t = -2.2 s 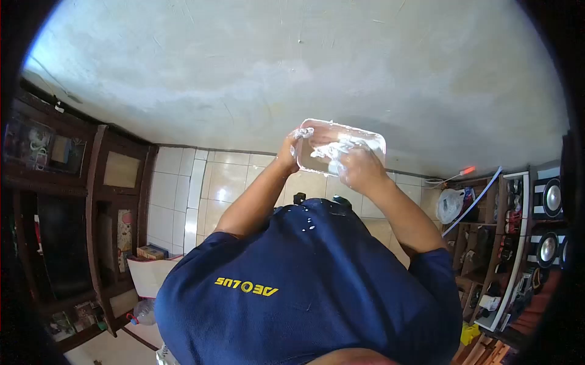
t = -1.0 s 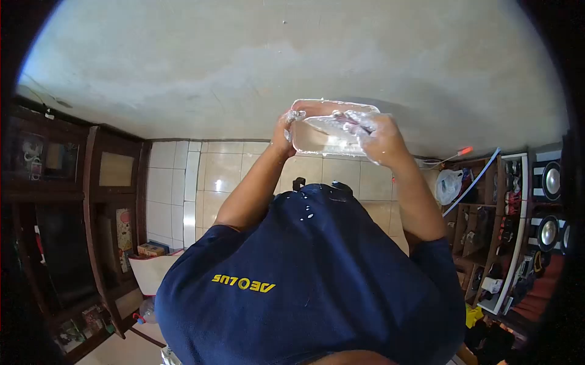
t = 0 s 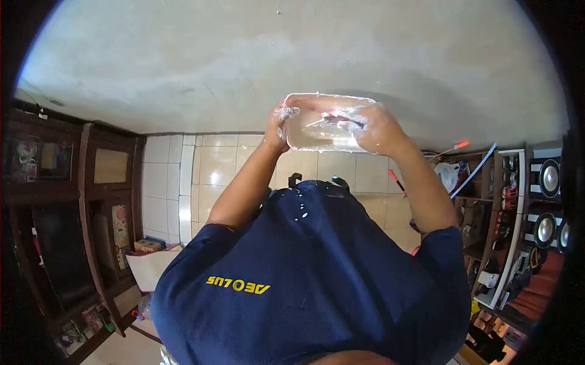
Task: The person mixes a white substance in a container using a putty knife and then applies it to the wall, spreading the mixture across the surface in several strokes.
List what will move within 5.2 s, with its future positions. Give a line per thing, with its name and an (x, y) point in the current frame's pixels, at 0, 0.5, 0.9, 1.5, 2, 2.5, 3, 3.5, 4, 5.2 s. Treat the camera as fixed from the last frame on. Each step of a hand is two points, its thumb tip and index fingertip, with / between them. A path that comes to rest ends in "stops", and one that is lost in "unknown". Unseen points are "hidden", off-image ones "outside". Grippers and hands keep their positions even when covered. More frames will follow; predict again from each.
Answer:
wide putty knife with red handle: (333, 121) (336, 122) (339, 113) (346, 113) (341, 112) (341, 116) (332, 120) (321, 135) stops
right hand: (355, 126)/(341, 114) (357, 124)/(344, 112) (356, 123)/(353, 117) (361, 118)/(358, 105) (355, 118)/(351, 103) (355, 128)/(348, 113) (348, 127)/(343, 118) (335, 138)/(325, 128) (340, 140)/(333, 130) (335, 136)/(328, 126)

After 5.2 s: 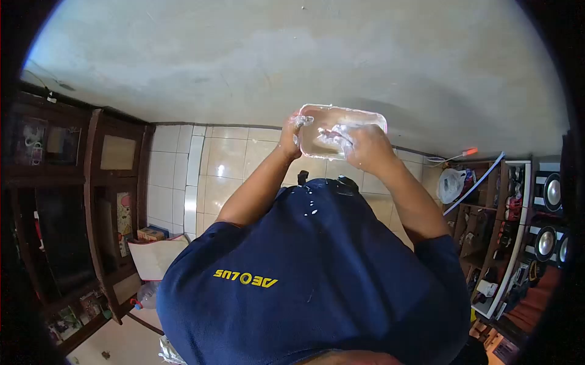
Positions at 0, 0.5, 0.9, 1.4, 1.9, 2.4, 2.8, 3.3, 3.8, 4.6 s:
wide putty knife with red handle: (334, 137) (338, 129) (329, 143) (347, 124) (343, 142) (331, 130) (347, 134) (339, 133) (344, 119) (347, 122)
right hand: (348, 143)/(341, 133) (349, 144)/(344, 135) (342, 156)/(337, 146) (355, 136)/(347, 124) (355, 157)/(350, 146) (344, 146)/(338, 137) (365, 150)/(361, 143) (353, 149)/(347, 140) (358, 132)/(351, 128) (361, 143)/(353, 135)

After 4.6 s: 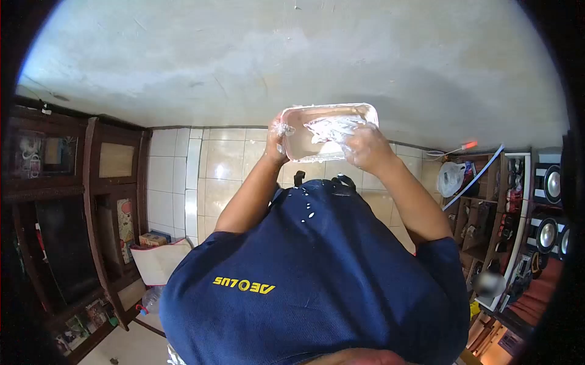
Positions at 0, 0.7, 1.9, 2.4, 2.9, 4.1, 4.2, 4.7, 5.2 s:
pink rectangular plastic container: (329, 132) (330, 134) (330, 134) (330, 134) (330, 135) (326, 137) (328, 137) (328, 144) (330, 146)
wide putty knife with red handle: (333, 128) (340, 127) (328, 131) (324, 133) (324, 132) (324, 149) (330, 135) (315, 143) (315, 141)
left hand: (283, 124)/(305, 109) (287, 122)/(305, 114) (282, 122)/(305, 111) (285, 121)/(305, 113) (285, 120)/(306, 114) (289, 125)/(299, 115) (289, 125)/(301, 116) (292, 127)/(310, 119) (297, 126)/(315, 120)
right hand: (348, 149)/(340, 141) (356, 149)/(345, 139) (350, 156)/(343, 146) (350, 153)/(345, 144) (343, 151)/(338, 139) (342, 160)/(335, 148) (349, 150)/(343, 137) (331, 148)/(326, 142) (330, 148)/(330, 143)

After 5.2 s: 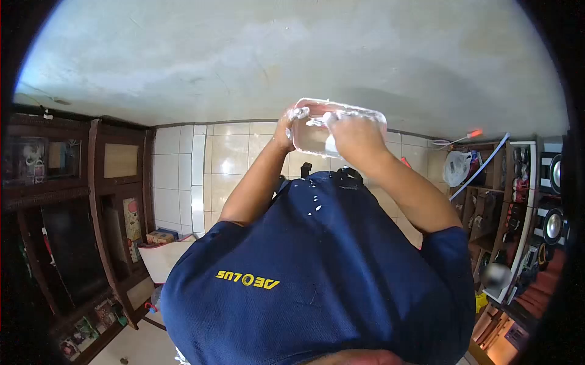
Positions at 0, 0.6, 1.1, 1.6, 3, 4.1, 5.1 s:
wide putty knife with red handle: (322, 122) (323, 132) (312, 141) (317, 132) (345, 125) (344, 119) (333, 118)
right hand: (338, 129)/(337, 125) (340, 145)/(338, 140) (328, 148)/(326, 145) (332, 145)/(332, 137) (360, 139)/(358, 137) (365, 137)/(354, 123) (355, 124)/(344, 109)

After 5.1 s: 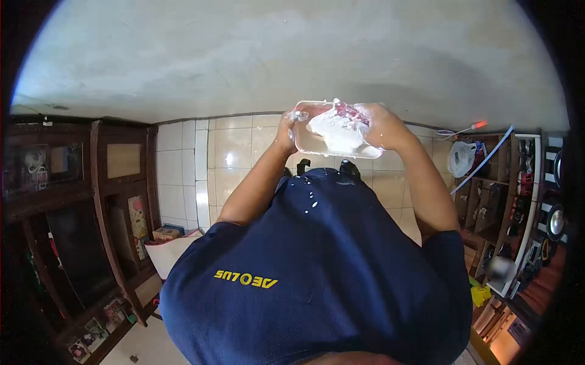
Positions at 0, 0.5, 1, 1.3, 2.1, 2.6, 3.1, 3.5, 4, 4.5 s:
wide putty knife with red handle: (339, 122) (336, 130) (336, 140) (343, 124) (334, 152) (337, 118) (354, 115) (346, 127) (345, 134) (349, 119)
right hand: (362, 128)/(350, 112) (359, 142)/(351, 126) (358, 154)/(347, 139) (366, 139)/(357, 126) (354, 160)/(343, 148) (354, 136)/(352, 125) (380, 132)/(376, 119) (363, 146)/(363, 135) (361, 148)/(362, 138) (363, 137)/(362, 138)

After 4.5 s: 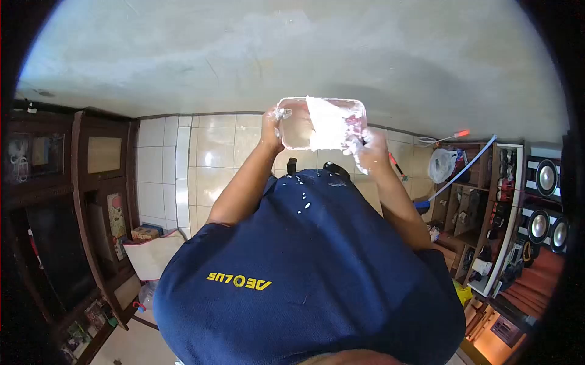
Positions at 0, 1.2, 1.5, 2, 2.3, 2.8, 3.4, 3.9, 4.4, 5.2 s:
pink rectangular plastic container: (321, 123) (331, 124) (328, 121) (329, 118) (337, 140) (341, 137) (310, 107) (313, 117) (313, 125) (306, 129)
wide putty knife with red handle: (333, 120) (389, 129) (390, 129) (378, 132) (373, 143) (356, 141) (389, 99) outside hidden outside
left hand: (287, 109)/(298, 103) (288, 109)/(305, 103) (290, 107)/(306, 100) (294, 110)/(301, 99) (312, 132)/(313, 118) (315, 132)/(314, 119) (271, 108)/(280, 97) (266, 118)/(280, 105) (269, 122)/(283, 112) (265, 128)/(277, 117)
right hand: (346, 138)/(346, 140) (408, 147)/(399, 128) (414, 149)/(406, 136) (399, 162)/(376, 141) (386, 162)/(379, 155) (370, 161)/(371, 157) (404, 126)/(398, 115) (462, 21)/(458, 15) (505, 21)/(495, 7) (492, 28)/(488, 18)

